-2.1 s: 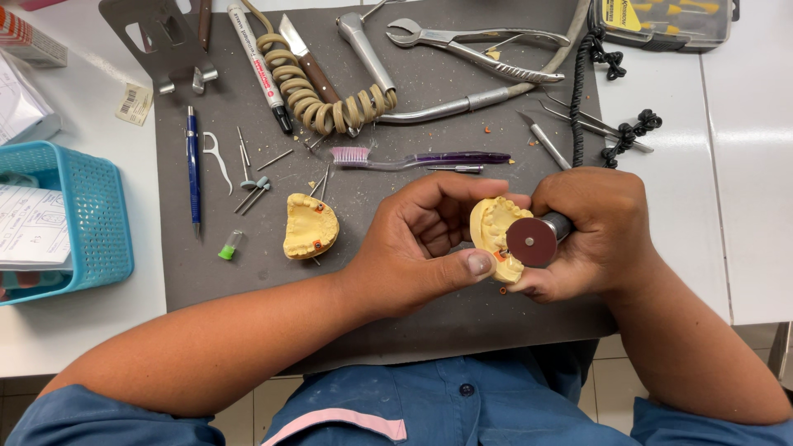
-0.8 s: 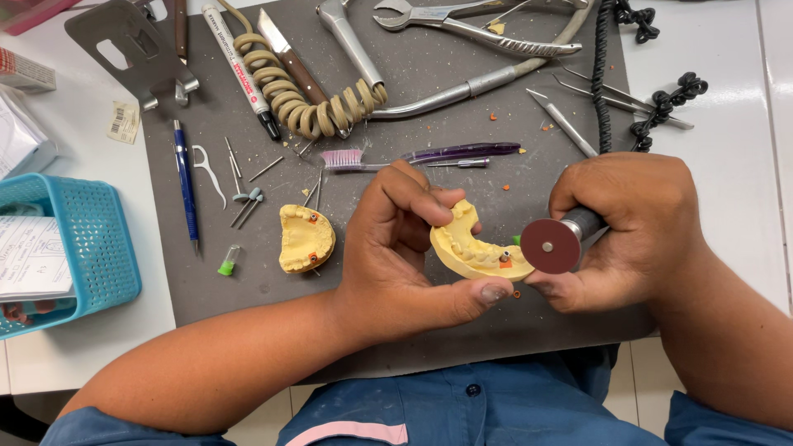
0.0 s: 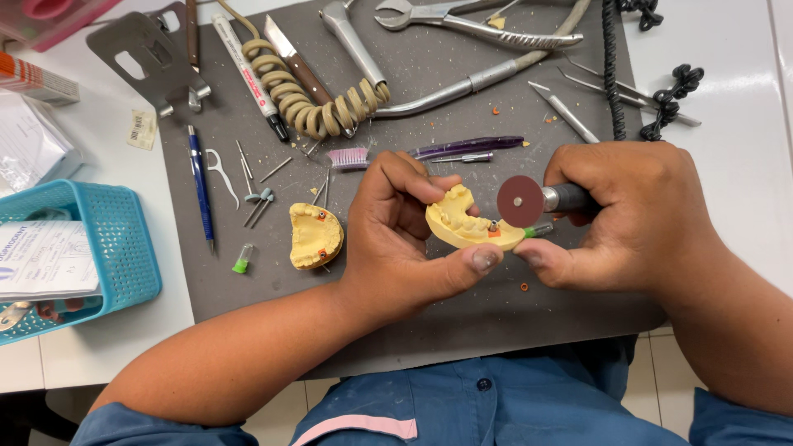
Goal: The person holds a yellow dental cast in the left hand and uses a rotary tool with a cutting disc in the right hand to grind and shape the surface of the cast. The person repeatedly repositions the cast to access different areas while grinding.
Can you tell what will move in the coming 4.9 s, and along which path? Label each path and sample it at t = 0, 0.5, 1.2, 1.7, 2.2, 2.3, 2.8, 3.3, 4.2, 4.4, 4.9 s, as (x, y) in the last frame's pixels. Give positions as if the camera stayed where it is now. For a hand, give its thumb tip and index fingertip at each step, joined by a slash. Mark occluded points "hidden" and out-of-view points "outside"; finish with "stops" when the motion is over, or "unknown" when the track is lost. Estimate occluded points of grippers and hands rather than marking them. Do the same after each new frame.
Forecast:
yellow horseshoe-shaped dental cast: (467, 227) (480, 163) (502, 227) (504, 227) (439, 210) (433, 206) (440, 215) (437, 222) (442, 226) stops
rotary tool with red cutting disc: (561, 198) outside (747, 123) (726, 129) (546, 158) (535, 161) (545, 186) (540, 202) stops
left hand: (482, 252)/(431, 202) (505, 208)/(413, 126) (545, 296)/(429, 193) (555, 296)/(433, 189) (462, 239)/(404, 194) (454, 229)/(402, 185) (465, 245)/(412, 194) (465, 259)/(410, 201) (468, 260)/(416, 203) (467, 262)/(418, 202) (472, 263)/(423, 205)
right hand: (515, 254)/(564, 204) (721, 23)/outside (584, 278)/(725, 136) (558, 252)/(732, 146) (487, 231)/(575, 184) (483, 229)/(560, 183) (492, 243)/(546, 183) (495, 258)/(551, 196) (499, 261)/(558, 206) stops

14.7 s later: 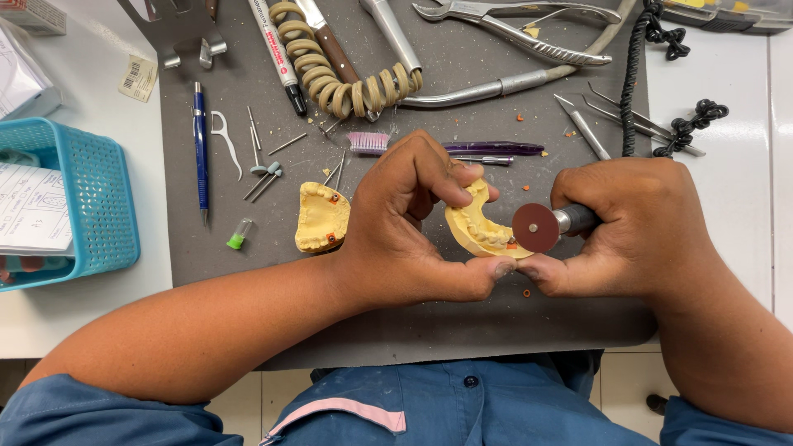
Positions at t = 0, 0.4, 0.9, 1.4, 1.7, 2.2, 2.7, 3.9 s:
yellow horseshoe-shaped dental cast: (476, 230) (477, 230) (476, 229) (480, 227) (486, 230) (490, 240) (495, 246) (508, 250)
rotary tool with red cutting disc: (571, 219) (571, 219) (570, 219) (574, 214) (588, 221) (583, 239) (578, 248) (576, 247)
left hand: (500, 264)/(454, 208) (501, 265)/(454, 209) (500, 266)/(455, 207) (497, 263)/(457, 201) (489, 260)/(468, 199) (483, 265)/(486, 204) (484, 276)/(500, 208) (495, 297)/(524, 202)
right hand: (517, 274)/(581, 225) (516, 274)/(579, 224) (517, 273)/(578, 222) (520, 271)/(575, 220) (515, 279)/(575, 225) (508, 293)/(577, 237) (505, 301)/(575, 242) (507, 284)/(567, 234)

